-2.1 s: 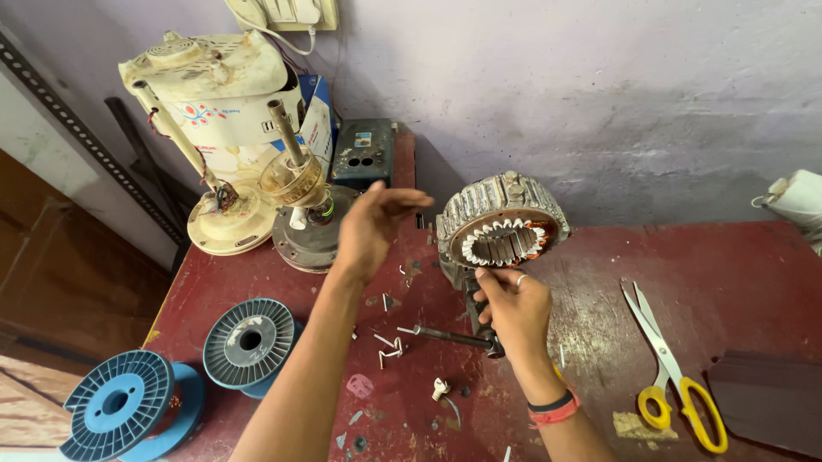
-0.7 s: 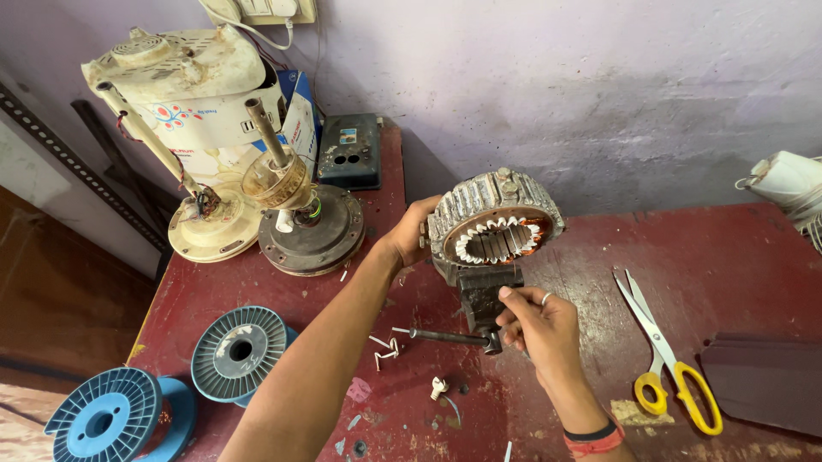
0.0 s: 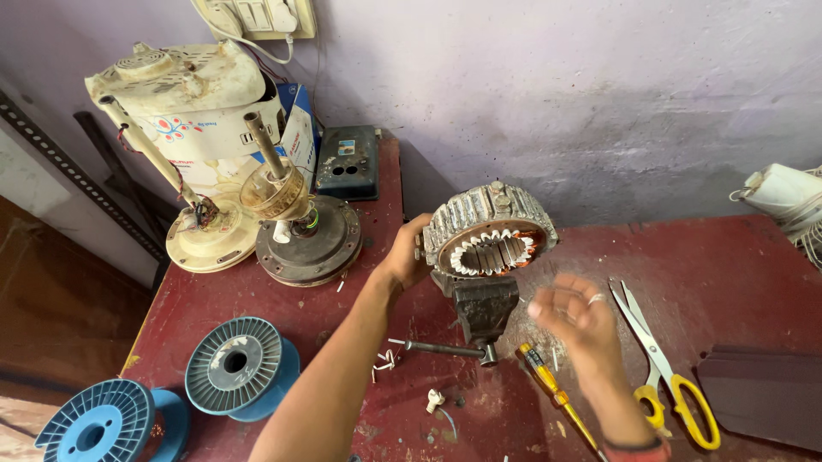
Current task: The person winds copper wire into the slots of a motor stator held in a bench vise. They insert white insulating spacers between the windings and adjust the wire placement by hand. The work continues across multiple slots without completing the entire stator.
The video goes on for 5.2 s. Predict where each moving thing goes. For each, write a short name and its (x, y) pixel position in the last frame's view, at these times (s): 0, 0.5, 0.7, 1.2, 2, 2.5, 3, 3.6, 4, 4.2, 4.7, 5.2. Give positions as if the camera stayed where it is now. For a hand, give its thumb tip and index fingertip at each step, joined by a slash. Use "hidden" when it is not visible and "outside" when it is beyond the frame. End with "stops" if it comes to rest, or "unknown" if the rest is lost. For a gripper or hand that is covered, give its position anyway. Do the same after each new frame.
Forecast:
thin copper wire strand: (494, 282) (491, 275) (490, 275) (450, 276) (499, 306) (483, 316) (497, 290) (497, 293) (506, 323) (500, 347) (488, 304) (506, 325)
left hand: (437, 215)/(463, 222) (415, 245)/(441, 237) (418, 248)/(439, 239) (394, 287)/(398, 271) (521, 335)/(502, 334) (483, 356)/(466, 366) (404, 412)/(390, 413) (482, 360)/(450, 341) (509, 350)/(507, 352) (488, 418)/(488, 417) outside/(449, 407) (498, 371)/(507, 365)
right hand: (532, 313)/(553, 282) (495, 280)/(492, 245) stops

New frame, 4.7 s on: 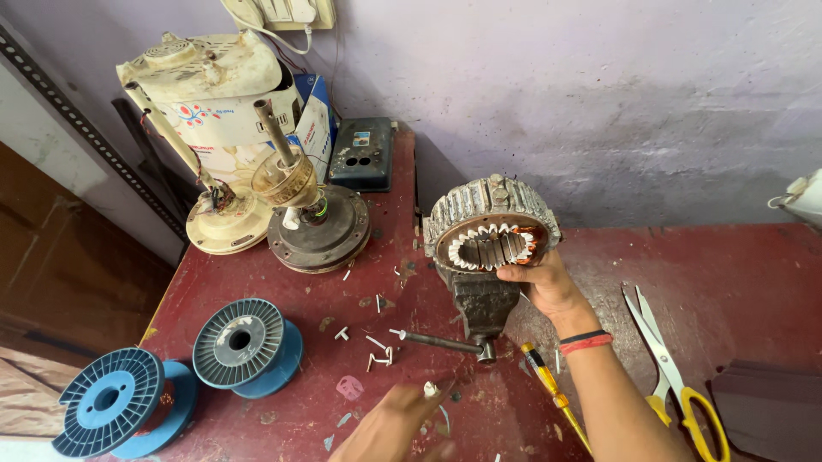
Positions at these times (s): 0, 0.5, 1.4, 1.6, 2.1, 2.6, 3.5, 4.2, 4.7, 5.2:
thin copper wire strand: (491, 295) (506, 317) (512, 301) (505, 341) (505, 297) (506, 343) (502, 346) (510, 321) (504, 372) (503, 399)
left hand: (446, 447)/(444, 393) (494, 361)/(504, 357) (516, 326)/(518, 327) (477, 405)/(491, 401) (481, 393)/(461, 365) (504, 373)/(510, 368) (502, 390)/(512, 387) (387, 280)/(380, 260) (421, 300)/(433, 258) (417, 303)/(435, 284)
right hand: (502, 275)/(500, 233) (504, 275)/(501, 235) (514, 273)/(508, 233) (519, 273)/(512, 237) (511, 277)/(509, 244) (499, 274)/(499, 238) (498, 281)/(492, 249) (523, 275)/(516, 228) (510, 313)/(510, 265) (496, 341)/(495, 301)

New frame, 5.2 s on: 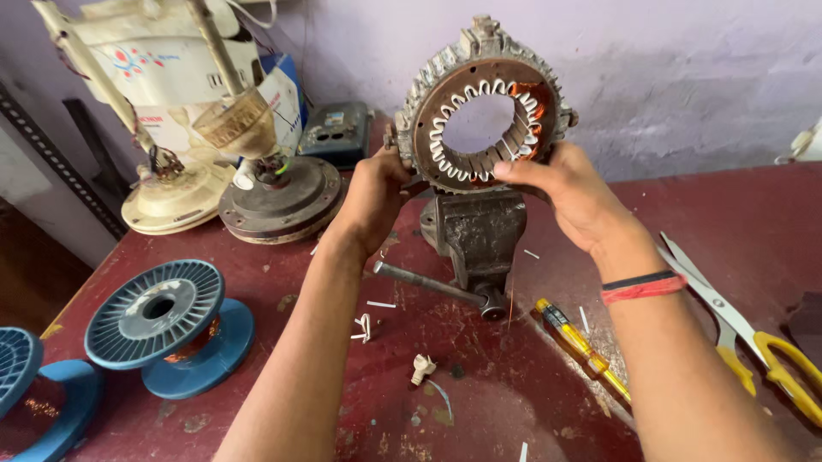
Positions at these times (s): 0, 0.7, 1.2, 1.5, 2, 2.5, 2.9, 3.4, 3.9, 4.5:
thin copper wire strand: (511, 263) (514, 193) (527, 229) (534, 229) (489, 134) (482, 175) (490, 169) (493, 175) (478, 125) (470, 132)
left hand: (402, 171)/(422, 150) (454, 134)/(469, 127) (489, 182)/(507, 157) (498, 184)/(503, 162) (394, 91)/(393, 74) (478, 147)/(413, 89) (478, 143)/(438, 100) (418, 119)/(452, 97) (365, 71)/(456, 90) (385, 67)/(456, 94)
right hand: (500, 172)/(494, 144) (512, 185)/(543, 192) (513, 205)/(530, 210) (531, 202)/(536, 203) (495, 111)/(493, 116) (471, 117)/(479, 127) (485, 130)/(486, 132) (484, 123)/(476, 116) (478, 115)/(470, 97) (474, 121)/(472, 99)

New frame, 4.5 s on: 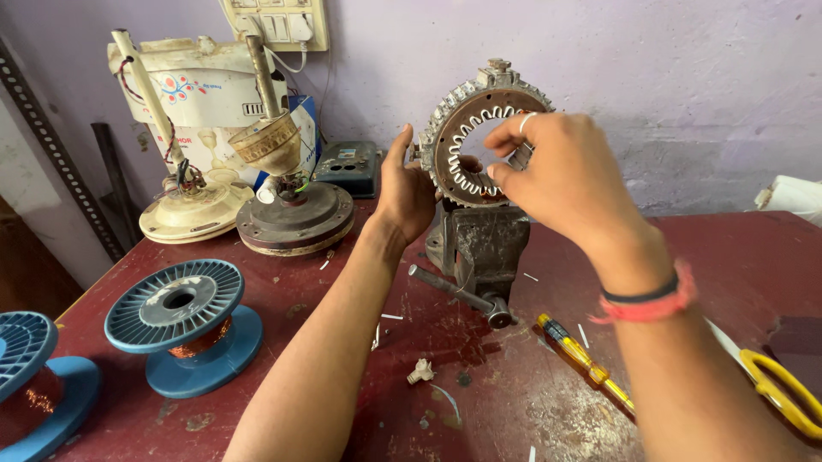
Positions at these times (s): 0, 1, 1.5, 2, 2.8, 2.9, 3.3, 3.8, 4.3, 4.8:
thin copper wire strand: (489, 180) (487, 220) (488, 213) (487, 211) (491, 205) (492, 205) (501, 194) (500, 184) (482, 235) (480, 250)
left hand: (407, 127)/(469, 156) (406, 130)/(471, 165) (408, 130)/(472, 163) (402, 129)/(472, 158) (404, 138)/(467, 166) (407, 143)/(464, 167) (438, 202)/(461, 157) (500, 193)/(484, 169) (493, 198)/(468, 148) (495, 199)/(472, 146)
right hand: (494, 169)/(492, 150) (486, 212)/(504, 204) (492, 209)/(503, 199) (493, 209)/(508, 204) (507, 188)/(512, 197) (509, 186)/(514, 195) (508, 180)/(516, 193) (511, 180)/(513, 194) (555, 178)/(552, 178) (590, 140)/(576, 141)

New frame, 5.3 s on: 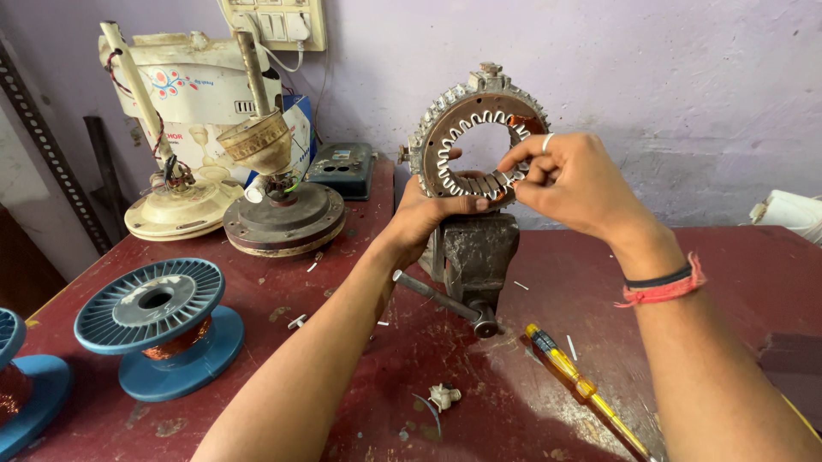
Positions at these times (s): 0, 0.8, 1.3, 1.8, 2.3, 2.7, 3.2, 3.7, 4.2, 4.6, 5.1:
thin copper wire strand: (503, 193) (504, 227) (450, 273) (450, 279) (460, 261) (458, 268) (458, 268) (449, 282) (461, 263) (454, 294) (492, 254)
left hand: (481, 206)/(460, 153) (480, 205)/(467, 161) (478, 204)/(475, 179) (482, 209)/(480, 183) (483, 206)/(469, 171) (480, 207)/(470, 180) (478, 204)/(462, 175) stops
right hand: (524, 188)/(506, 176) (512, 223)/(512, 212) (540, 249)/(530, 243) (503, 201)/(493, 167) (498, 202)/(497, 153) (497, 198)/(488, 177) (499, 197)/(488, 174) (560, 220)/(557, 209) (492, 241)/(485, 233) (482, 287)/(485, 280) (502, 247)/(500, 241)

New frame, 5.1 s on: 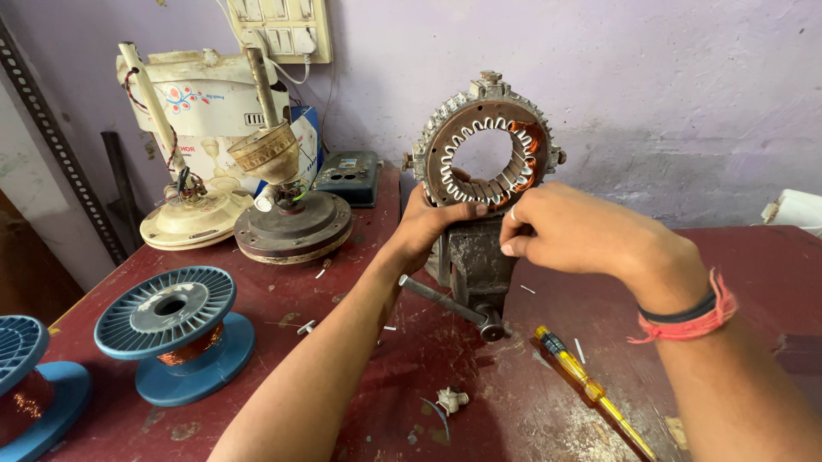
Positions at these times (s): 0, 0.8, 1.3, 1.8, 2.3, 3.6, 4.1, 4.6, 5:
blue wire spool with greyish top: (176, 331) (176, 331) (176, 331) (181, 337) (347, 224) (299, 213) (214, 234) (155, 240) (192, 296)
thin copper wire strand: (497, 255) (461, 300) (441, 318) (440, 317) hidden hidden hidden (630, 240) (617, 284)
left hand: (481, 209)/(469, 182) (479, 209)/(471, 173) (331, 250)/(294, 179) (239, 300)/(236, 278) (319, 183)/(317, 142) (271, 175)/(280, 120) (204, 194)/(228, 166) (172, 184)/(179, 171) (208, 231)/(202, 220)
right hand: (506, 249)/(505, 243) (499, 307)/(489, 293) (508, 304)/(467, 251) (495, 311)/(457, 245) (422, 282)/(419, 185) (751, 22)/(737, 72) outside outside outside

